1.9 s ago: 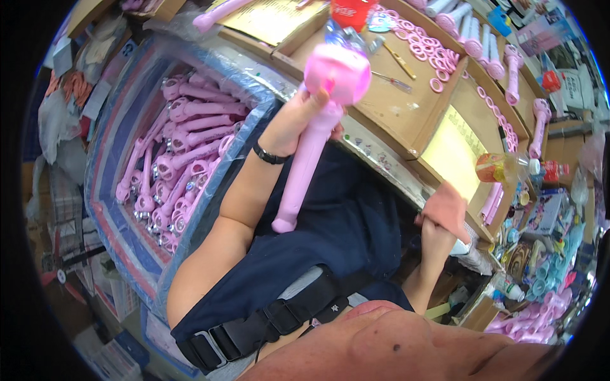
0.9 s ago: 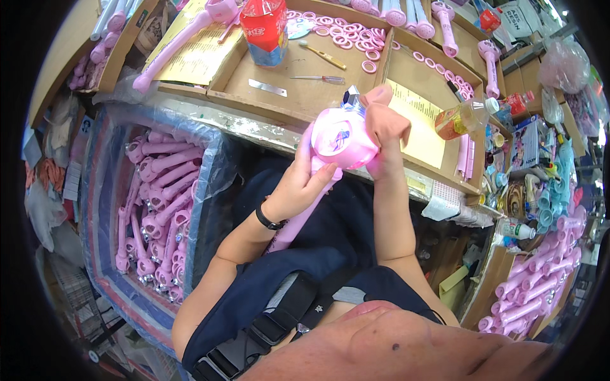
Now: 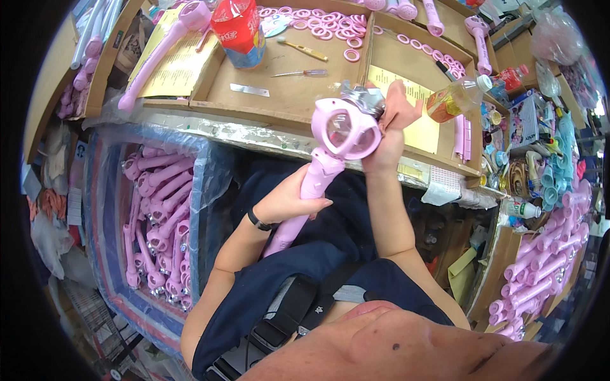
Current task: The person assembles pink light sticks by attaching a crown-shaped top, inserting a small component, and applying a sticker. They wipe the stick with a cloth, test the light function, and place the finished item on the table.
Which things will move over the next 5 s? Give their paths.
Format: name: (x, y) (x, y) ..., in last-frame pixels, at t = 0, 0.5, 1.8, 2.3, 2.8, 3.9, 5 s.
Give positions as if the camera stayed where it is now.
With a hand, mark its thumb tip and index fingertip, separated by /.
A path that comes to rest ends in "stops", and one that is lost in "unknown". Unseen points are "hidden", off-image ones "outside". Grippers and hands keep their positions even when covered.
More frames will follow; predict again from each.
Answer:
pink light stick with silver crown: (324, 170) (324, 174) (310, 185) (325, 188) (297, 182) (296, 175) (304, 187)
salmon-colored cloth: (398, 108) (396, 120) (381, 147) (386, 143) (378, 154) (312, 181) (361, 166)
left hand: (329, 205)/(331, 176) (312, 212)/(340, 196) (321, 208)/(306, 143) (336, 224)/(305, 145) (269, 182)/(309, 138) (286, 136)/(332, 136) (299, 149)/(339, 154)
right hand: (408, 105)/(371, 86) (398, 107)/(370, 84) (374, 140)/(350, 119) (376, 146)/(346, 122) (331, 158)/(330, 144) (322, 149)/(322, 141) (372, 151)/(377, 138)

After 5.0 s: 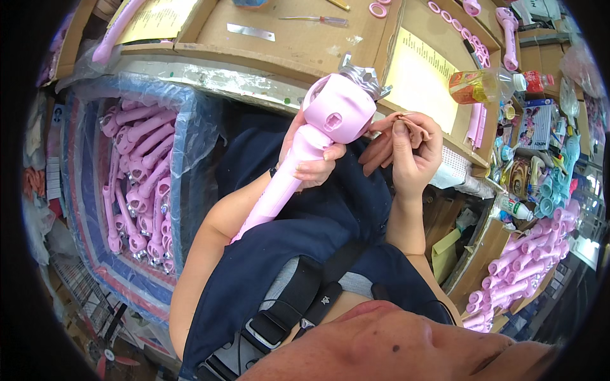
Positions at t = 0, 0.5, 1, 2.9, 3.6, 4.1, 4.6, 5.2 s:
pink light stick with silver crown: (307, 152) (278, 149) (289, 155) (300, 151) (301, 151) (302, 151) (304, 152) (300, 148)
salmon-colored cloth: (386, 143) (341, 43) stops
small blade with yellow handle: (432, 154) (432, 154) (409, 153) (344, 160) (347, 157) (349, 159) (338, 207) (400, 163)
left hand: (305, 106)/(354, 119) (260, 102)/(311, 138) (277, 107)/(329, 129) (284, 100)/(332, 121) (287, 100)/(334, 123) (291, 100)/(334, 121) (308, 111)/(331, 118) (324, 163)/(295, 88)
right hand: (399, 126)/(408, 112) (399, 89)/(414, 76) (408, 156)/(410, 151) (331, 156)/(344, 152) (333, 149)/(346, 150) (337, 150)/(350, 151) (331, 197)/(337, 193) (389, 169)/(387, 162)

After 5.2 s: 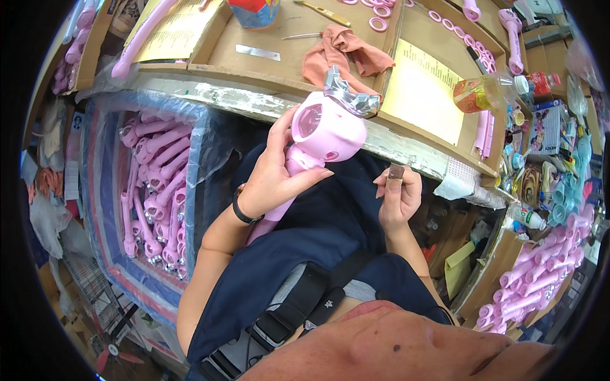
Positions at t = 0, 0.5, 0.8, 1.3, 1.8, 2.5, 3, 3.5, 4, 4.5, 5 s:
pink light stick with silver crown: (303, 162) (315, 169) (319, 166) (312, 164) (318, 166) (277, 129) (257, 118) (265, 119) (263, 133) (284, 144) (296, 139)
small blade with yellow handle: (396, 174) (398, 164) (426, 153) (479, 215) (470, 207) (418, 148) (424, 152) stops
left hand: (326, 176)/(297, 106) (331, 185)/(315, 115) (328, 183)/(313, 117) (315, 170)/(313, 127) (320, 168)/(318, 134) (265, 117)/(273, 86) (177, 89)/(202, 63) (180, 94)/(224, 65) (208, 106)/(242, 80) (231, 140)/(248, 99) (256, 156)/(254, 101)
right hand: (391, 181)/(389, 174) (392, 169)/(395, 169) (416, 161)/(419, 160) (485, 215)/(477, 214) (479, 206)/(470, 204) (412, 150)/(414, 148) (330, 198)/(350, 170) (382, 176)/(339, 192) (425, 101)/(420, 96) (404, 54)/(412, 48) (408, 54)/(409, 44)

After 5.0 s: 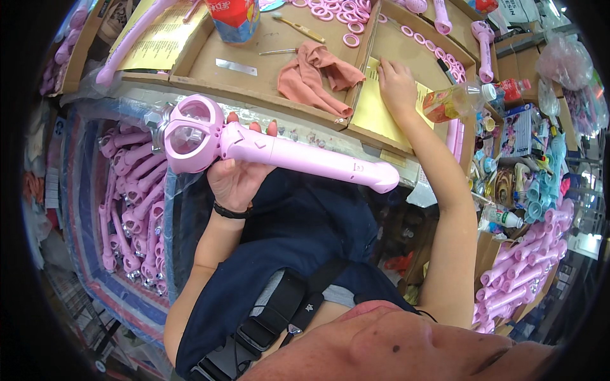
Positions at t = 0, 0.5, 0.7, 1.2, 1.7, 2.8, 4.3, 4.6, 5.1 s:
pink light stick with silver crown: (272, 150) (268, 150) (268, 150) (267, 151) (254, 140) (236, 150) (303, 61) (404, 35) (465, 15)
clear sticker with printed text: hidden hidden hidden (377, 73) (388, 83) (309, 137) (317, 113) hidden hidden
left hand: (234, 167)/(232, 114) (228, 175)/(218, 118) (228, 176)/(219, 119) (226, 179)/(216, 120) (212, 172)/(198, 116) (219, 197)/(177, 140) (308, 69)/(357, 96) (309, 110)/(323, 117) (309, 134)/(314, 115)
right hand: (379, 69)/(381, 59) (379, 70)/(381, 62) (379, 70)/(381, 61) (378, 70)/(379, 64) (396, 77)/(394, 87) (332, 138)/(339, 136) (295, 181)/(295, 155) (372, 104)/(372, 95) (456, 16)/(462, 31)

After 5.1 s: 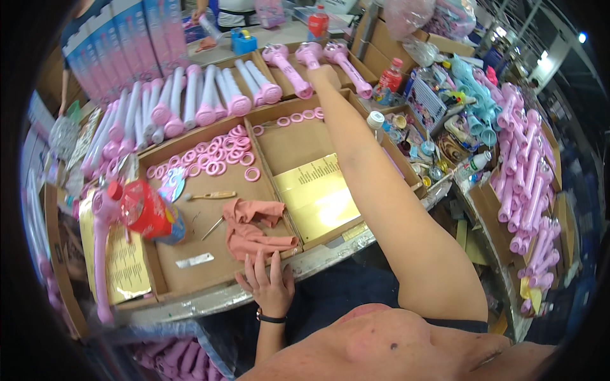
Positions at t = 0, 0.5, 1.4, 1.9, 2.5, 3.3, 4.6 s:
pink light stick with silver crown: (311, 59) (322, 74) stops
thin white stick tool: hidden (412, 45) (492, 185) (431, 213) (430, 211) (439, 201) (452, 197)
left hand: (283, 268)/(275, 254) (280, 270)/(271, 257) (405, 247)/(414, 226) (404, 225)/(414, 205) (404, 224)/(413, 204) (404, 223)/(415, 206) (406, 219)/(414, 207)
right hand: (306, 68)/(320, 72) (421, 50)/(423, 46) (484, 202)/(481, 194) (427, 227)/(425, 222) (429, 224)/(427, 218) (448, 207)/(445, 203) (459, 208)/(459, 209)

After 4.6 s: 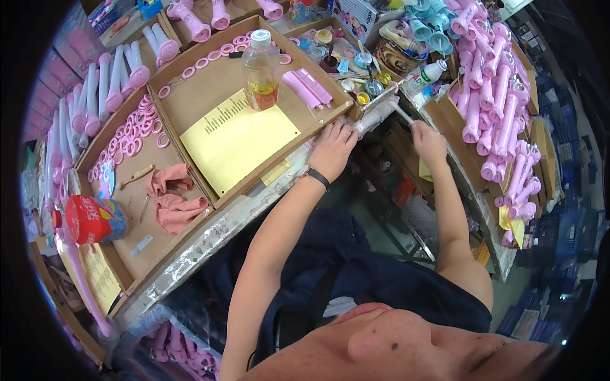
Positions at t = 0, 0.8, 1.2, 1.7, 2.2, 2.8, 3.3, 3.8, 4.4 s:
thin white stick tool: (403, 114) (403, 109) (389, 120) (387, 128) (380, 127) (360, 134) (369, 140) (387, 132) (397, 121)
right hand: (413, 126)/(415, 128) (411, 123)/(412, 125) (402, 131)/(400, 132) (397, 141)/(399, 141) (396, 142)/(399, 147) (379, 139)/(377, 140) (387, 141)/(385, 143) (398, 147)/(398, 150) (404, 135)/(405, 138)

